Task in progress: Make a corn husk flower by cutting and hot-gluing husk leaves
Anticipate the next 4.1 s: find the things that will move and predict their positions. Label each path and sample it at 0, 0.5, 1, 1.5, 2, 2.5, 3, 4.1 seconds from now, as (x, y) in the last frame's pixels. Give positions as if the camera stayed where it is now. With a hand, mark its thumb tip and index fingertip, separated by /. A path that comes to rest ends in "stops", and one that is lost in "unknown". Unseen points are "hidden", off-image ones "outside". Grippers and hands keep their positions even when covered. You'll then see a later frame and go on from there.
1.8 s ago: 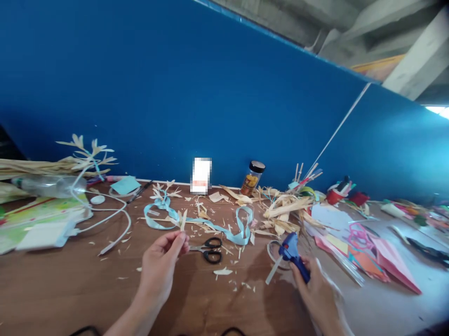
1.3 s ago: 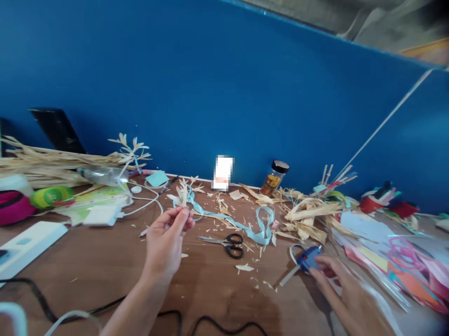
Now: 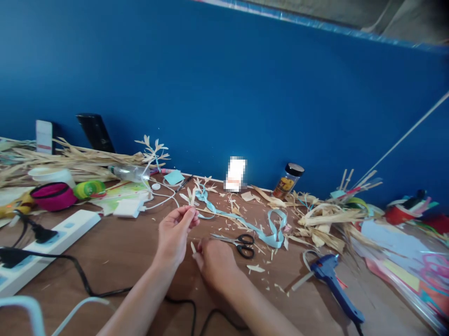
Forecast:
corn husk flower: (192, 198) (194, 200) (229, 216) (231, 222) stops
small cut husk leaf: (194, 248) (195, 257) (236, 219) hidden hidden hidden hidden hidden
left hand: (197, 209)/(195, 209) (199, 211)/(197, 211) (231, 225)/(231, 225) (232, 231)/(232, 230) (232, 233)/(231, 233) stops
right hand: (199, 254)/(199, 250) (206, 256)/(201, 253) (235, 225)/(232, 224) (236, 229)/(234, 230) (237, 231)/(242, 237) stops

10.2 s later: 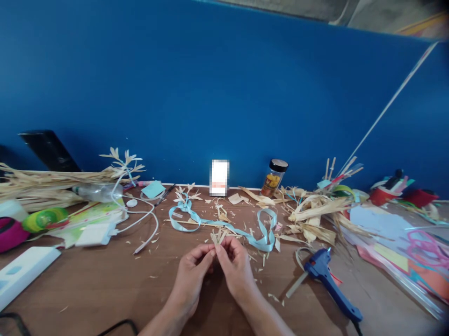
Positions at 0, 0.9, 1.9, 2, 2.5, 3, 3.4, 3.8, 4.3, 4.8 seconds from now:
blue hot glue gun: (319, 266) (319, 266) (319, 266) (319, 266) (322, 267) (351, 270) (372, 246) (309, 254) (258, 254) (254, 256)
right hand: (218, 244)/(220, 250) (250, 231)/(248, 224) (288, 301)/(278, 286) (313, 294)/(307, 280) (338, 294)/(334, 285) (349, 292)/(357, 265) (366, 271)/(350, 264) (315, 276)/(300, 282) (266, 270)/(257, 292) (264, 269)/(251, 295)

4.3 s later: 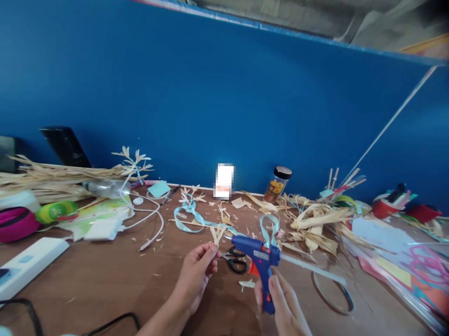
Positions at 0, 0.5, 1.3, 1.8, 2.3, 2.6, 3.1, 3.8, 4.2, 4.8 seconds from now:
blue hot glue gun: (262, 259) (257, 260) (256, 264) stops
right hand: (270, 274)/(260, 296) (267, 273)/(254, 299) (263, 279)/(249, 292) (263, 281)/(253, 305) (261, 281)/(254, 306) (261, 282)/(251, 301) (261, 280)/(253, 305) (262, 282)/(251, 299) (263, 283)/(249, 293) (263, 282)/(254, 304)

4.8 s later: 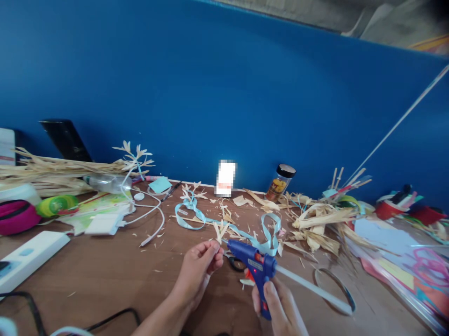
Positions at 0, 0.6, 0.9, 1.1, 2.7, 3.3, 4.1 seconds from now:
blue hot glue gun: (260, 264) (256, 263) (259, 260) (258, 260) (345, 290) stops
corn husk flower: (220, 232) (222, 233) (222, 234) (223, 234) (221, 234) (222, 233) (228, 243)
small cut husk leaf: (247, 282) (247, 282) (247, 282) (247, 282) (247, 282) (241, 268) (234, 249)
left hand: (221, 243)/(221, 248) (222, 244)/(222, 249) (222, 245)/(222, 250) (223, 244)/(222, 249) (224, 246)/(222, 245) (223, 247)/(223, 242) (230, 253)/(231, 253)
right hand: (266, 282)/(256, 303) (264, 279)/(255, 299) (266, 278)/(257, 300) (265, 277)/(258, 299) outside (248, 270)/(245, 273) (236, 249)/(237, 252)

